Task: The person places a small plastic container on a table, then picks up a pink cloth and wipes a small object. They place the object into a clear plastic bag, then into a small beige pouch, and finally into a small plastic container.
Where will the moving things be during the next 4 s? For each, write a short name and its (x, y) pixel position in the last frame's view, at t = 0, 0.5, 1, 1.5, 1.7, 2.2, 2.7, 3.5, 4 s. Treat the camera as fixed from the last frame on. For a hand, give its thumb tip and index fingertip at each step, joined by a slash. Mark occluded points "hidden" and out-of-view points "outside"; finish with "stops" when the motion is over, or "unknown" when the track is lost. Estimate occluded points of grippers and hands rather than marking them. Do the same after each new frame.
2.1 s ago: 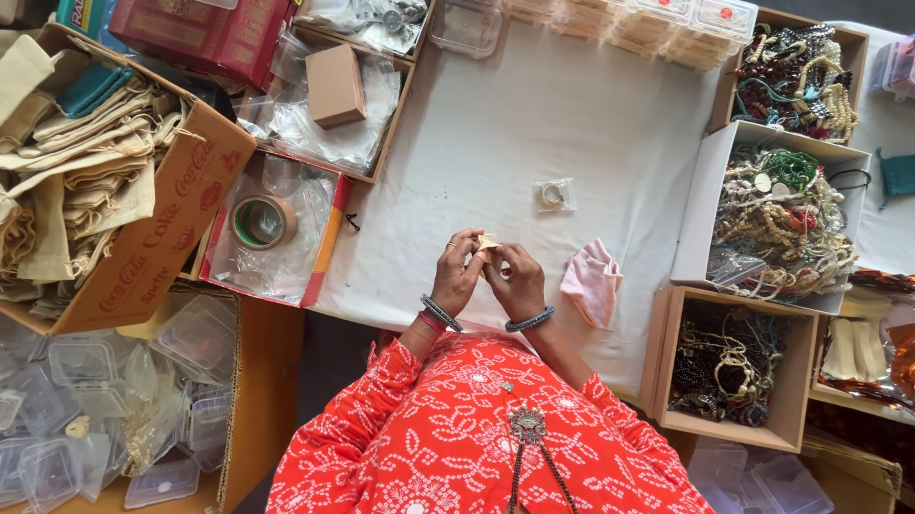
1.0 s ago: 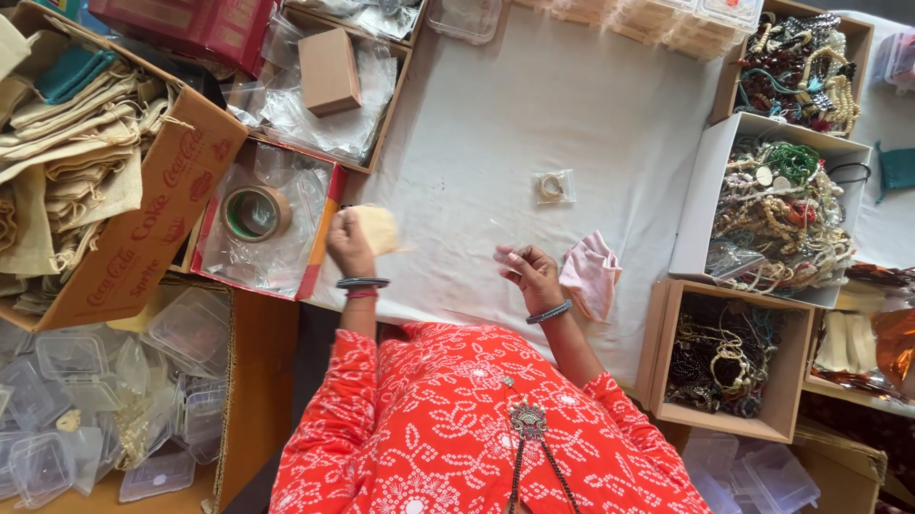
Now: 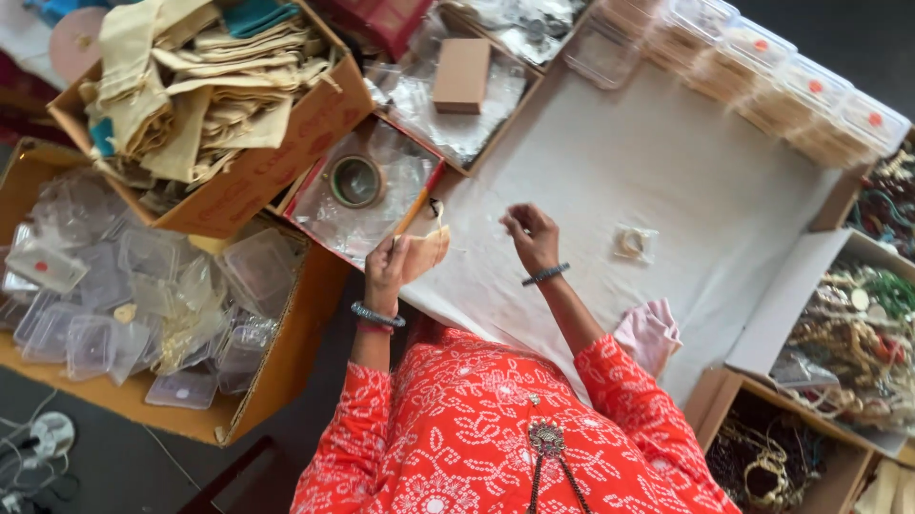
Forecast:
small beige drawstring pouch: (423, 253) (390, 275) (482, 251) (560, 266) (554, 272) (546, 254) (552, 258) (548, 244) (548, 259)
small empty clear plastic bag: (499, 218) (411, 159) hidden hidden hidden hidden hidden hidden hidden
left hand: (404, 238)/(413, 243) (348, 269)/(357, 264) (448, 227)/(457, 229) (567, 277)/(554, 251) (543, 269)/(549, 251) (540, 247)/(542, 236) (547, 249)/(545, 243) (550, 252)/(543, 254) (551, 261)/(549, 268)
right hand: (509, 216)/(510, 213) (417, 163)/(425, 148) (519, 250)/(507, 248) (558, 276)/(555, 277) (561, 282)/(559, 277) (628, 239)/(642, 241) (622, 248)/(647, 237) (575, 273)/(579, 269) (568, 283)/(572, 279)

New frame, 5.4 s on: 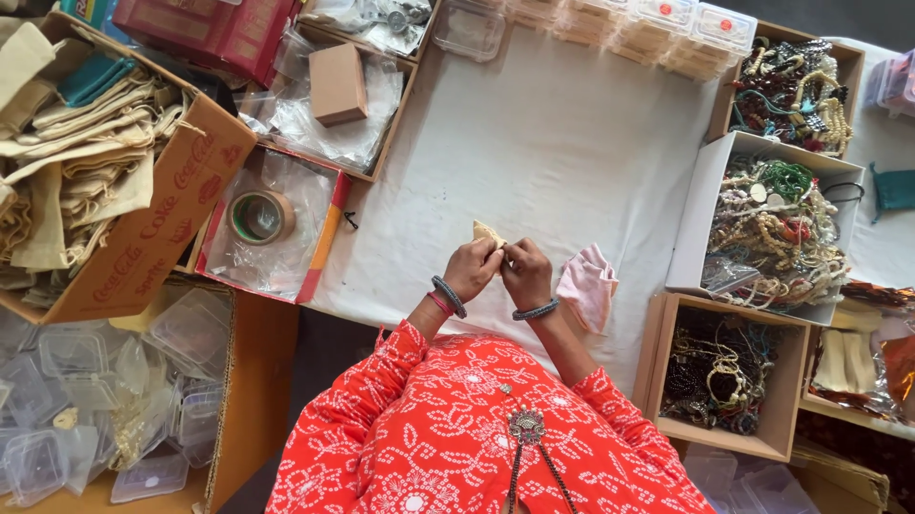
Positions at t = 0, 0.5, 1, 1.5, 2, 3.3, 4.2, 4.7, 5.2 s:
small beige drawstring pouch: (489, 237) (501, 242) (493, 247) (499, 238) (507, 246) (541, 270) (529, 267) (523, 251) (520, 251)
left hand: (501, 251)/(491, 257) (461, 216)/(459, 207) (491, 250)/(492, 232) (497, 251)/(499, 239) (507, 265)/(508, 248) (514, 263)/(520, 259) (494, 258)/(497, 257) (474, 243)/(483, 236) (487, 240)/(498, 231)
right hand: (499, 256)/(501, 251) (511, 251)/(509, 237) (494, 256)/(498, 247) (510, 248)/(511, 240) (512, 255)/(510, 245) (534, 283)/(543, 253) (546, 270)/(549, 264) (562, 264)/(563, 260) (566, 267)/(566, 265)

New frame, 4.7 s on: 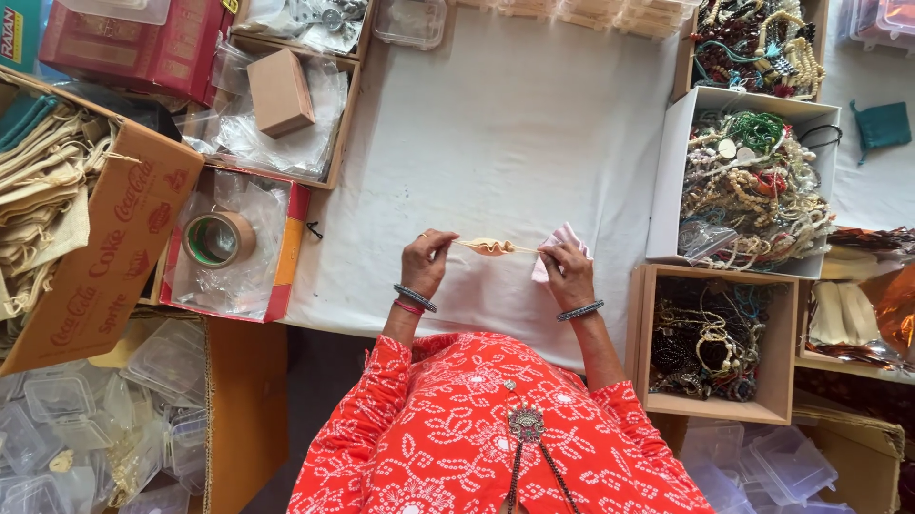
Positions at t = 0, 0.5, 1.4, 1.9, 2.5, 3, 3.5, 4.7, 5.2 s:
small beige drawstring pouch: (490, 247) (490, 247) (486, 259) (487, 241) (534, 158) stops
left hand: (449, 242)/(457, 234) (461, 238)/(470, 227) (481, 252)/(481, 240) (452, 243)/(450, 237) (384, 289)/(388, 286) (366, 300)/(369, 295) (219, 357)/(229, 358) (108, 507)/outside outside
right hand: (541, 253)/(541, 249) (546, 256)/(546, 253) (496, 248)/(496, 234) (508, 230)/(509, 226) (551, 164)/(571, 150) (522, 182)/(538, 158) (545, 214)/(561, 196) (530, 223)/(533, 200) (544, 223)/(553, 202)

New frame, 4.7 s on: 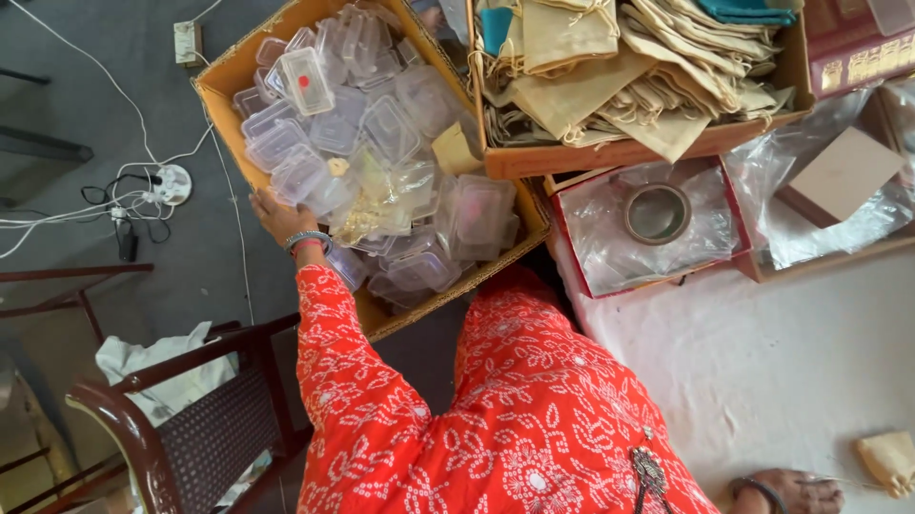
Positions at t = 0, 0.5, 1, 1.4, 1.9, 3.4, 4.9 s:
pink cloth: outside outside outside outside outside (790, 434) outside
small clear plastic container: hidden hidden hidden (743, 335) (711, 375) (712, 366) (808, 407)
left hand: (291, 203)/(249, 192) (254, 204)/(249, 201) (408, 145)/(413, 146) (732, 322)/(734, 324) (717, 359)/(720, 361) (715, 357)/(717, 358) (816, 391)/(812, 395)
right hand: (771, 458)/(801, 451) (755, 452)/(786, 453) (775, 500)/outside (743, 506)/outside (743, 498)/(778, 512) (714, 421)/(735, 410) (838, 451)/(840, 434)

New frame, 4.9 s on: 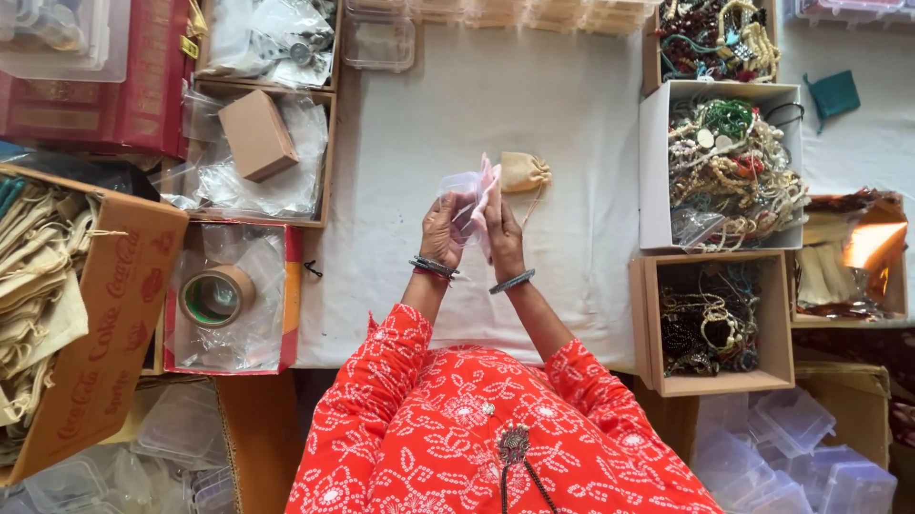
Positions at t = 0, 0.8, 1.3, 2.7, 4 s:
pink cloth: (486, 200) (489, 197) (485, 189) (521, 173) (466, 224)
left hand: (447, 193)/(455, 192) (464, 190)/(476, 195) (456, 194)/(464, 184) (468, 212)/(464, 190) (447, 178)/(463, 173)
right hand: (489, 207)/(486, 190) (480, 218)/(492, 178) (475, 218)/(496, 193) (522, 182)/(520, 177) (461, 249)/(465, 229)

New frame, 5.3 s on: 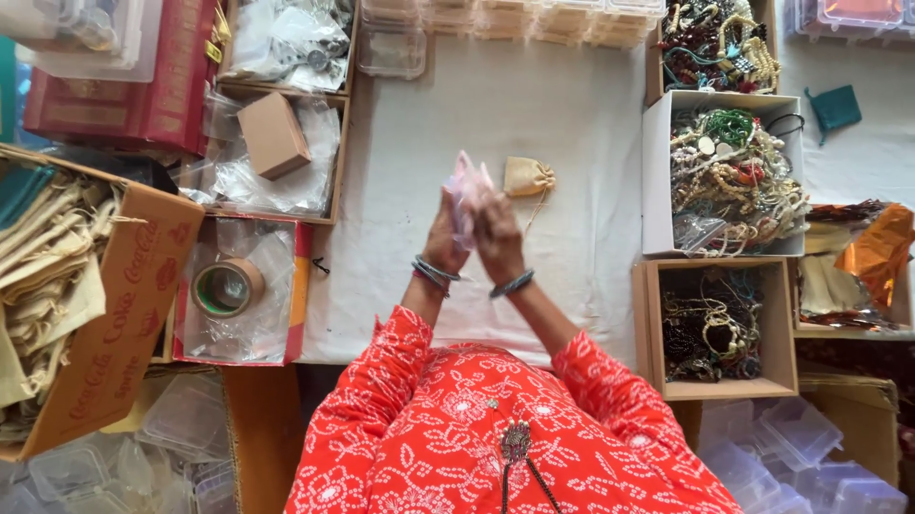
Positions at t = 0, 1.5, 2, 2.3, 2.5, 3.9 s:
pink cloth: (473, 197) (480, 205) (507, 236) (519, 229) (486, 213) (524, 255)
small clear plastic container: (459, 204) (463, 217) (469, 210) (471, 221) (472, 218) (490, 226)
left hand: (441, 187)/(466, 167) (478, 225)/(471, 202) (476, 221)/(469, 193) (467, 218)/(447, 180) (484, 234)/(473, 200) (475, 227)/(469, 221)
right hand: (478, 209)/(479, 191) (494, 221)/(482, 200) (508, 227)/(499, 215) (508, 220)/(508, 196) (492, 219)/(486, 198) (531, 231)/(532, 217)

